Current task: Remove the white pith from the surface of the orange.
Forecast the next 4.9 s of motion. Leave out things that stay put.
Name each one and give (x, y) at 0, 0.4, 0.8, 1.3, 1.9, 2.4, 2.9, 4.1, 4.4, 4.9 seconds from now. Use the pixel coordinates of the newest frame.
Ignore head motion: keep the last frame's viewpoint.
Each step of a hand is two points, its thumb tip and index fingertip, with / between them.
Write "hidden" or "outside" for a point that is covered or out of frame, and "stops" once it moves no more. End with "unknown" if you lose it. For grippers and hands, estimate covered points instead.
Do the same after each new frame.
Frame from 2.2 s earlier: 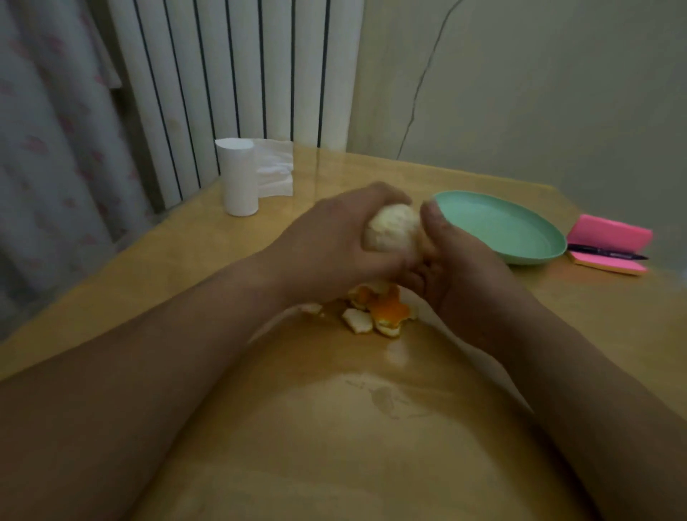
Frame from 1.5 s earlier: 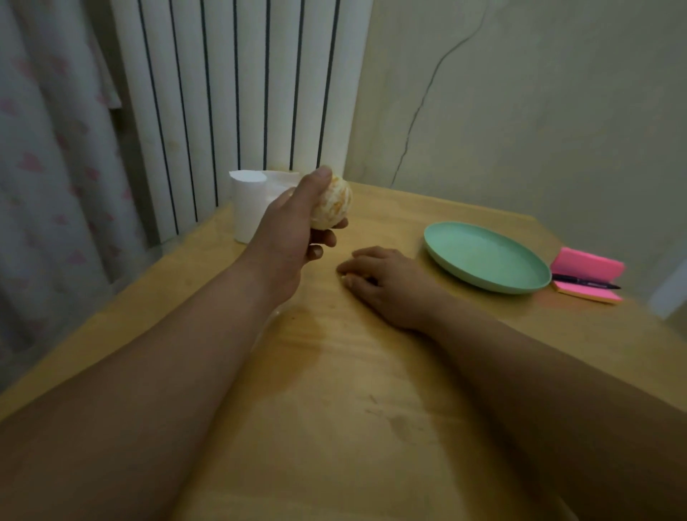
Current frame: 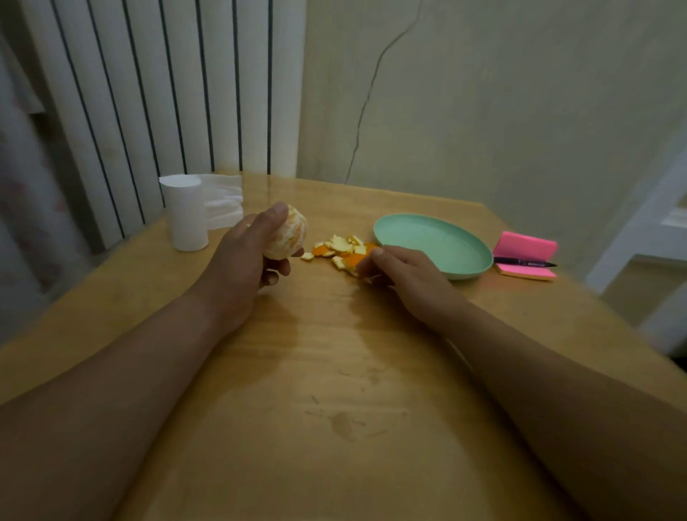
peeled orange: (281, 232) (308, 251) (371, 263) (371, 265) (385, 267) (384, 269) (402, 256) (393, 259) stops
left hand: (281, 205)/(292, 224) (336, 258)/(315, 239) (381, 292)/(372, 236) (363, 279)/(346, 261) (365, 267)/(353, 269) (363, 261)/(357, 265) (357, 236)/(365, 249) (341, 256)/(354, 247) (345, 252)/(355, 249) (340, 244)/(352, 224)
right hand: (378, 248)/(360, 270) (397, 225)/(374, 243) (367, 260)/(364, 238) (382, 252)/(366, 249) (378, 243)/(384, 253) (384, 238)/(378, 261) (413, 237)/(387, 246) (403, 252)/(385, 241) stops

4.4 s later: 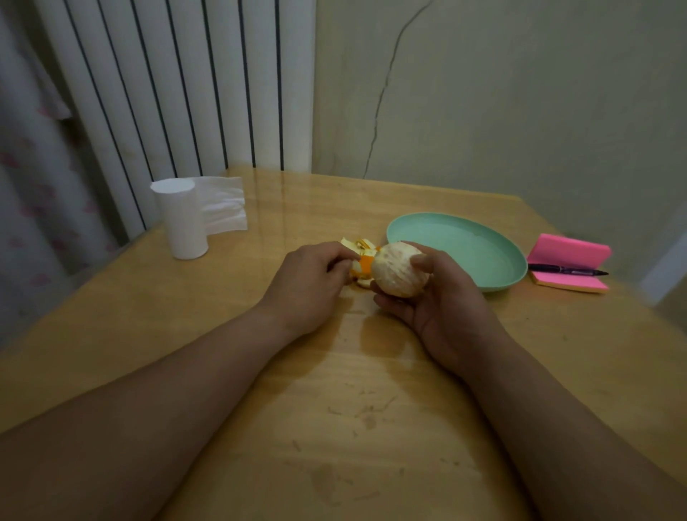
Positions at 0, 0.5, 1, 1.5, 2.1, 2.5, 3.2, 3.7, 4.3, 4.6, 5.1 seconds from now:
peeled orange: (400, 270) (400, 270) (365, 257) (368, 255) (356, 257) (349, 262) (358, 255) (358, 255) (356, 265) (357, 267) (361, 264)
left hand: (347, 260)/(359, 257) (340, 252)/(355, 229) (382, 282)/(360, 236) (368, 256)/(365, 243) (358, 252)/(372, 246) (355, 268)/(368, 240) (385, 282)/(368, 215) (378, 286)/(367, 220) (374, 294)/(364, 243) (374, 296)/(362, 243) (379, 292)/(361, 241)
right hand: (412, 261)/(391, 249) (412, 260)/(392, 249) (384, 257)/(380, 246) (402, 254)/(399, 251) (385, 267)/(391, 254) (384, 267)/(382, 265) (396, 258)/(392, 259) (382, 263)/(389, 260) (377, 270)/(386, 269) (373, 275)/(383, 274) (391, 268)/(394, 268)

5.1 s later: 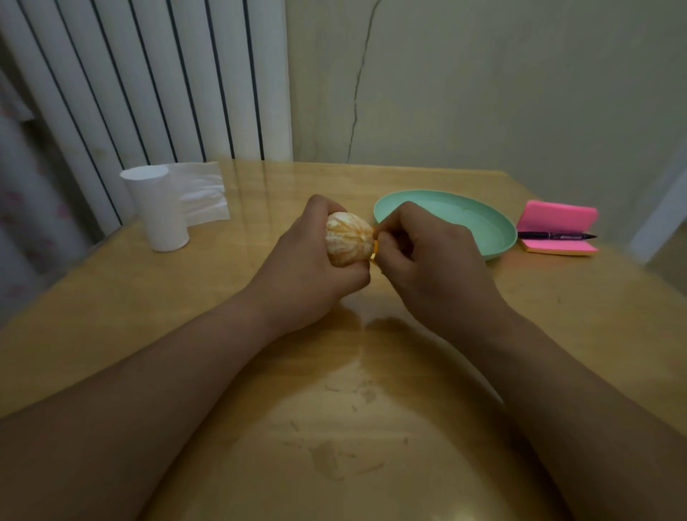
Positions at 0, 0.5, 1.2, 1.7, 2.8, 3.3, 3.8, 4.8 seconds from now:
peeled orange: (349, 238) (344, 240) (347, 238) (348, 242) (358, 235) (355, 231) (353, 222) (314, 245)
left hand: (369, 265)/(347, 215) (359, 268)/(343, 210) (364, 273)/(350, 217) (369, 267)/(355, 225) (378, 259)/(353, 206) (373, 262)/(348, 202) (373, 252)/(343, 194) (337, 265)/(327, 219)
right hand: (380, 238)/(383, 238) (367, 250)/(367, 246) (373, 252)/(375, 253) (377, 252)/(377, 254) (376, 242)/(379, 246) (383, 244)/(383, 245) (386, 238)/(392, 247) (368, 252)/(356, 249)

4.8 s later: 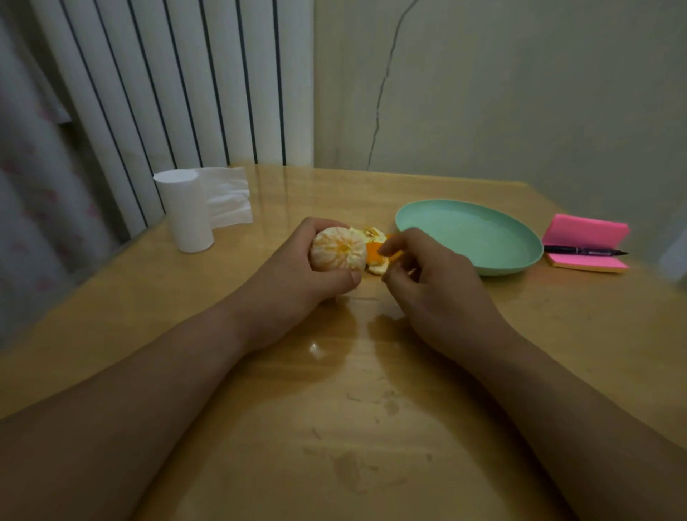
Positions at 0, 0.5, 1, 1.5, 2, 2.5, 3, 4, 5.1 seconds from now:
peeled orange: (338, 252) (339, 252) (345, 249) (351, 246) (342, 246) (343, 250) (333, 246) (340, 253) (342, 256)
left hand: (360, 274)/(351, 227) (365, 275)/(345, 229) (370, 278)/(345, 204) (372, 274)/(351, 209) (360, 236)/(349, 215) (337, 225)/(365, 236) (322, 215)/(361, 242) (339, 238)/(346, 232) (359, 248)/(347, 227)
right hand: (391, 261)/(379, 258) (381, 252)/(381, 254) (368, 260)/(372, 275) (384, 265)/(380, 273) (377, 251)/(377, 265) (385, 247)/(382, 262) (392, 246)/(392, 264) (373, 253)/(376, 264) (369, 270)/(376, 272)

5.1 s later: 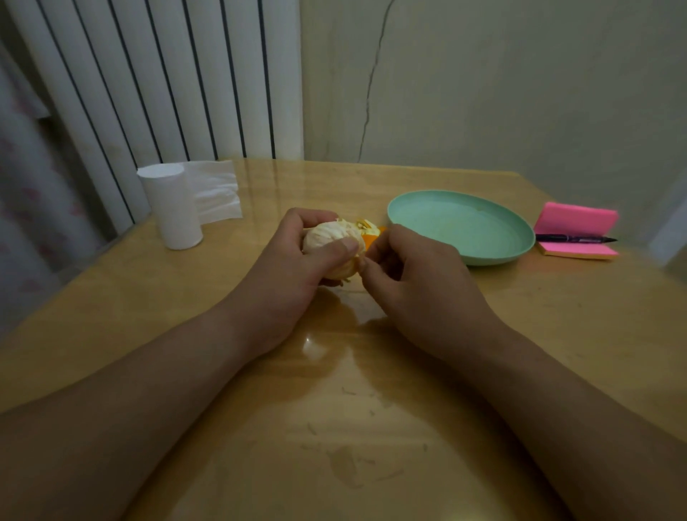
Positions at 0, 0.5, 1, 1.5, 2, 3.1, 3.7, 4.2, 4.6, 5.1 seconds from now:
left hand: (351, 241)/(338, 220) (351, 233)/(347, 220) (352, 232)/(353, 229) (357, 232)/(348, 222) (330, 230)/(351, 239) (332, 241)/(358, 244) (325, 233)/(348, 239) (340, 239)/(344, 237) (347, 244)/(341, 235) (334, 237)/(343, 236)
right hand: (362, 263)/(369, 265) (365, 253)/(370, 255) (374, 252)/(377, 257) (364, 253)/(367, 260) (373, 240)/(372, 255) (384, 244)/(384, 251) (373, 254)/(369, 255) (349, 266)/(364, 261) (360, 261)/(363, 265) (374, 254)/(367, 264)

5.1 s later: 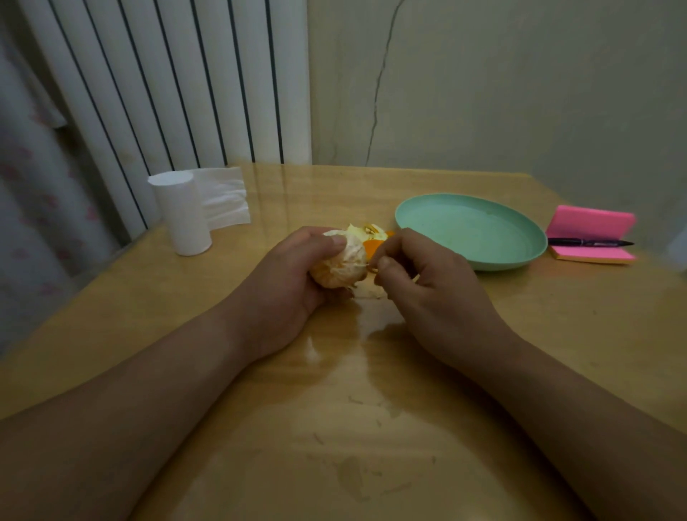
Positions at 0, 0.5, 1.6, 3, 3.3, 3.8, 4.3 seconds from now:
left hand: (341, 244)/(350, 242) (355, 250)/(351, 239) (362, 249)/(355, 237) (353, 245)/(344, 237) (362, 255)/(346, 236) (348, 239)/(354, 240) (329, 224)/(353, 244)
right hand: (381, 261)/(374, 270) (369, 271)/(371, 269) (374, 268)/(379, 269) (365, 273)/(370, 266) (370, 273)/(370, 271) (386, 261)/(388, 268) (382, 269)/(386, 269)

